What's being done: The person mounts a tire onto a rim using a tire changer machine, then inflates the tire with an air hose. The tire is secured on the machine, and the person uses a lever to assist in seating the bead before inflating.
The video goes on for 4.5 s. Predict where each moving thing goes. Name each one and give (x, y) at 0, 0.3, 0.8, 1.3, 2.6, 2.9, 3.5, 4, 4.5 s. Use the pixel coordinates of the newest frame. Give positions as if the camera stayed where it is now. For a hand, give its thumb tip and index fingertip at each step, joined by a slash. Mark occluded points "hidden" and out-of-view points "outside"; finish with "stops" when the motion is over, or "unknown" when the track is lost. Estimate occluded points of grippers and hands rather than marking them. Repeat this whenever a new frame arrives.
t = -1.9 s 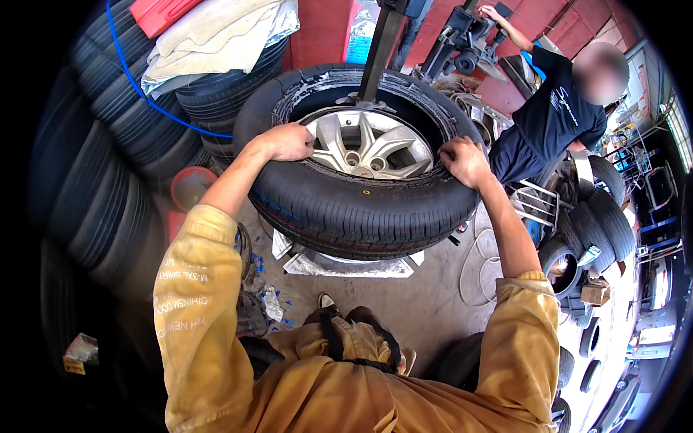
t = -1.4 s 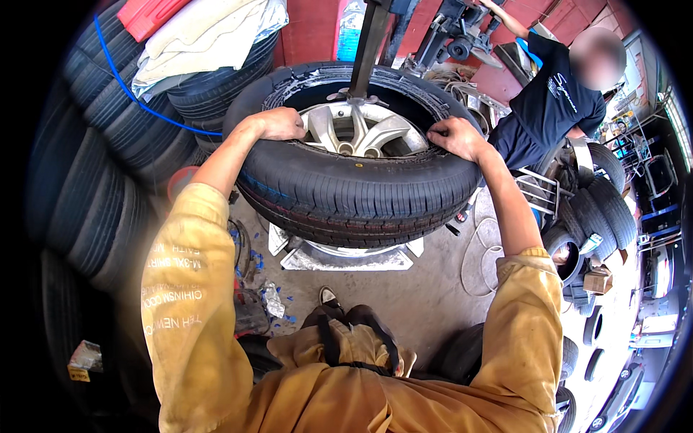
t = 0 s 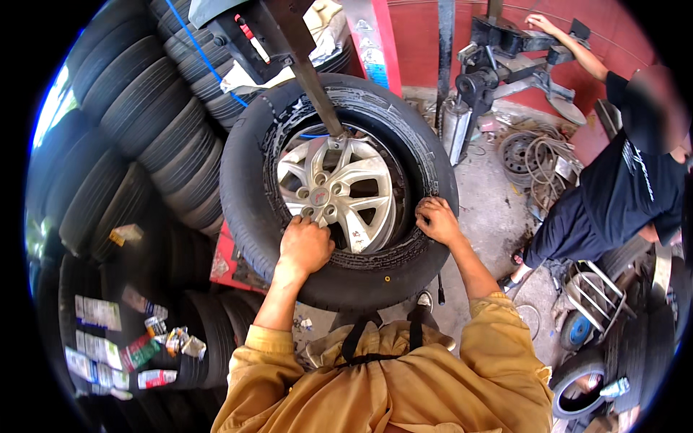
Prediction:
left hand: (330, 243)/(320, 239) (333, 240)/(320, 238) (332, 236)/(318, 236) (340, 233)/(327, 234) (341, 230)/(327, 233) (338, 233)/(325, 233) stops

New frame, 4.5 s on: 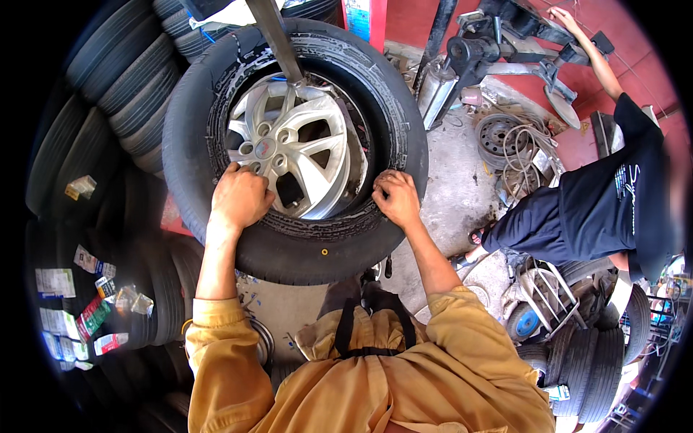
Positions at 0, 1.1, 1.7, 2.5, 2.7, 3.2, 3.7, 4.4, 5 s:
black tire: (295, 152) (283, 149) (291, 137) (290, 143) (290, 137) (283, 137) (283, 140) (275, 138) (286, 144)
silver alloy wheel rim: (285, 147) (289, 137) (296, 134) (291, 139) (289, 136) (284, 137) (281, 143) (275, 145) (284, 149)
left hand: (269, 192)/(257, 192) (241, 167)/(238, 163) (220, 143)/(225, 136) (213, 222)/(191, 239) (200, 208)/(182, 224) (186, 185)/(171, 193) (178, 162)/(167, 166) (180, 134)/(173, 134) (185, 175)/(175, 178)
right hand: (377, 192)/(378, 187) (360, 210)/(359, 206) (301, 236)/(305, 229) (243, 236)/(241, 228) (255, 215)/(249, 210) (369, 140)/(363, 129) (356, 192)/(347, 179) (315, 248)/(303, 235) (288, 263)/(276, 255)

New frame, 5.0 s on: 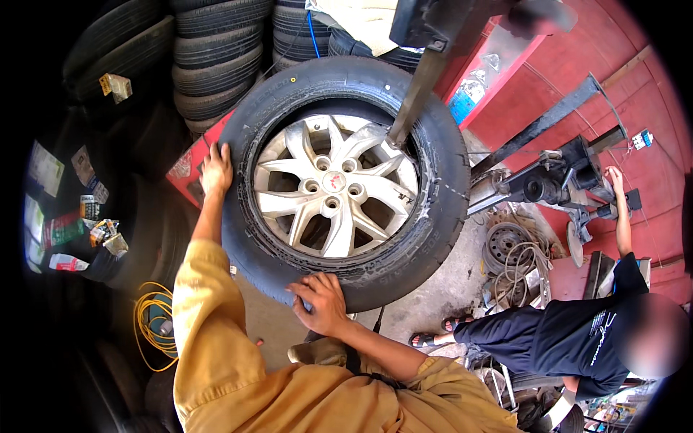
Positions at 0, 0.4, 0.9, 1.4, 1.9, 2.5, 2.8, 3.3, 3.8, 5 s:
black tire: (342, 182) (340, 188) (333, 191) (335, 196) (335, 196) (329, 204) (329, 202) (334, 202) (318, 200) (338, 200)
left hand: (222, 149)/(209, 145) (242, 332)/(244, 337) (226, 322)/(236, 324) (237, 258)/(248, 248) (284, 292)/(297, 282) (246, 283)/(255, 276) (253, 284)/(259, 278) (259, 287)/(251, 278) (262, 237)/(256, 226) (290, 266)/(295, 258)
right hand: (299, 301)/(292, 289) (440, 227)/(439, 213) (442, 168)/(459, 152) (440, 176)/(460, 170) (429, 130)/(437, 127) (428, 127)/(431, 131) (427, 136)/(437, 137) (448, 141)/(443, 141) (356, 302)/(345, 302) (469, 355)/(470, 352)

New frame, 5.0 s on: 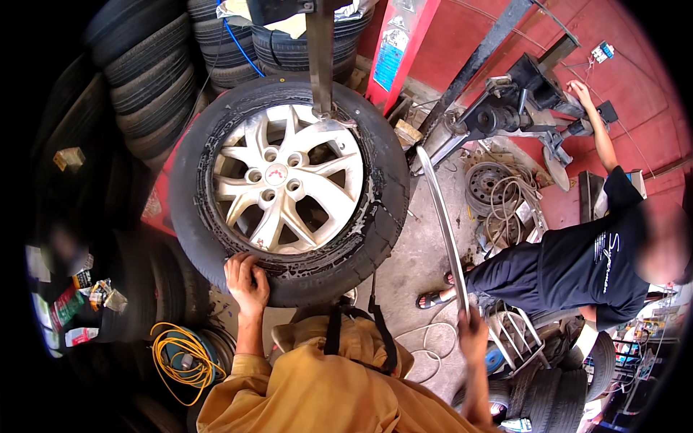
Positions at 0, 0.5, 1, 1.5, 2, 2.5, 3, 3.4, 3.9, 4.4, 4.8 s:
black tire: (288, 189) (288, 186) (291, 188) (290, 184) (281, 188) (285, 186) (269, 192) (274, 178) (274, 178) (274, 178) (281, 186)
long steel tire lever: (444, 233) (413, 97) (375, 174) (417, 82) (358, 140) (392, 235) (419, 194) (249, 220) (258, 178) (441, 168) (430, 191)
left hand: (253, 268)/(254, 259) (220, 283)/(221, 270) (243, 285)/(255, 263) (209, 281)/(203, 273) (221, 249)/(199, 247) (218, 264)/(200, 256) (414, 157)/(401, 163) (279, 157)/(306, 170) (288, 144)/(303, 162) (416, 156)/(410, 162) (413, 177)/(409, 176)
right hand: (460, 312)/(461, 307) (476, 93)/(471, 88) (406, 229)/(409, 213) (471, 74)/(458, 63) (383, 168)/(391, 161) (428, 303)/(429, 277) (479, 277)/(468, 247) (185, 320)/(182, 308) (172, 234)/(176, 225) (544, 162)/(533, 157) (514, 216)/(506, 213)

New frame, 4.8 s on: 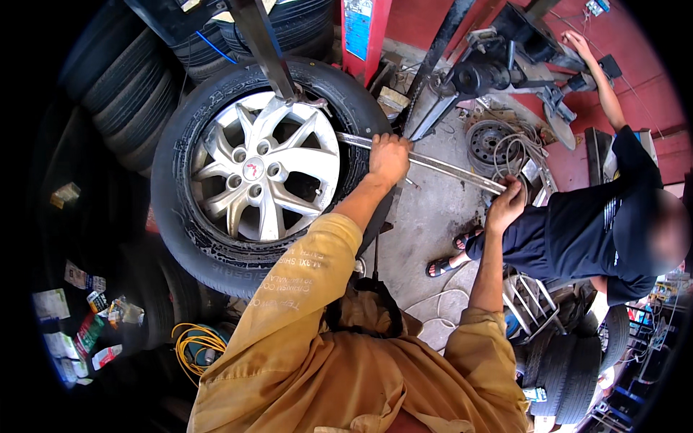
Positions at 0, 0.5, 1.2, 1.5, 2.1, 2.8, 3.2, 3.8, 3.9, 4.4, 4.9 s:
black tire: (271, 176) (275, 179) (282, 175) (286, 172) (295, 166) (297, 170) (296, 175) (292, 182) (292, 184) (281, 194) (286, 181)
long steel tire lever: (426, 161) (420, 148) (414, 189) (422, 192) (437, 157) (411, 132) (415, 159) (420, 196) (423, 202) (427, 220) (405, 302)
left hand: (406, 148)/(401, 148) (403, 152)/(399, 134) (389, 199)/(387, 189) (386, 208)/(385, 198) (382, 212)/(382, 202) (367, 240)/(372, 228) (346, 268)/(356, 257) (309, 296)/(320, 288) (303, 299)/(315, 291) (275, 308)/(288, 300) (236, 299)/(247, 286)
right hand: (518, 181)/(509, 177) (478, 157)/(494, 162) (470, 204)/(481, 208) (472, 213)/(483, 204) (447, 171)/(445, 154) (434, 141)/(440, 135) (444, 168)/(447, 165) (452, 212)/(455, 207) (454, 218)/(457, 213) (463, 235)/(465, 229) (414, 311)/(422, 307)

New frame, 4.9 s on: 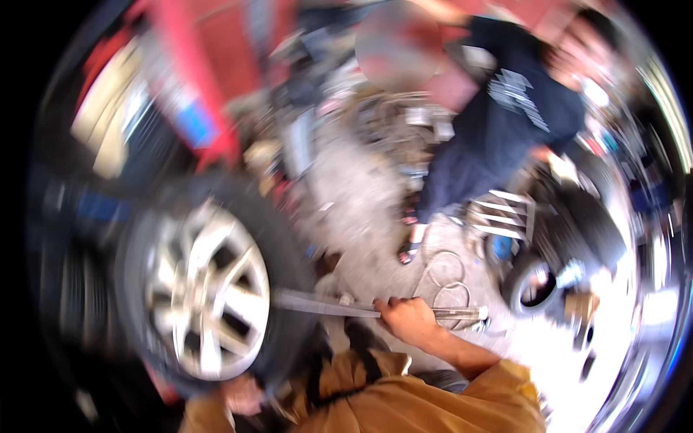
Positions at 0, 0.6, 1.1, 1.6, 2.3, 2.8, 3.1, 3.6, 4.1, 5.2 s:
black tire: (211, 287) (208, 261) (167, 291) (165, 307) (183, 335) (195, 345) (196, 339) (200, 323) (205, 308) (198, 318)
long steel tire lever: (374, 311) (293, 303) (274, 146) (227, 121) (364, 133) (196, 50) (282, 236) (327, 252) (334, 283) (235, 331)
left hand: (256, 406)/(257, 390) (217, 390)/(220, 380) (198, 392)/(202, 382) (173, 368)/(170, 357) (336, 404)/(340, 404) (214, 387)/(206, 394) (228, 387)/(218, 396) (216, 383)/(209, 395) (196, 379)/(193, 390) (239, 422)/(238, 419)
right hand: (388, 312)/(392, 303) (318, 325)/(326, 321) (261, 227)/(264, 226) (225, 198)/(234, 208) (274, 206)/(277, 202) (215, 227)/(202, 200) (278, 241)/(293, 254) (320, 262)/(334, 262) (338, 298)/(352, 304) (265, 352)/(262, 346)

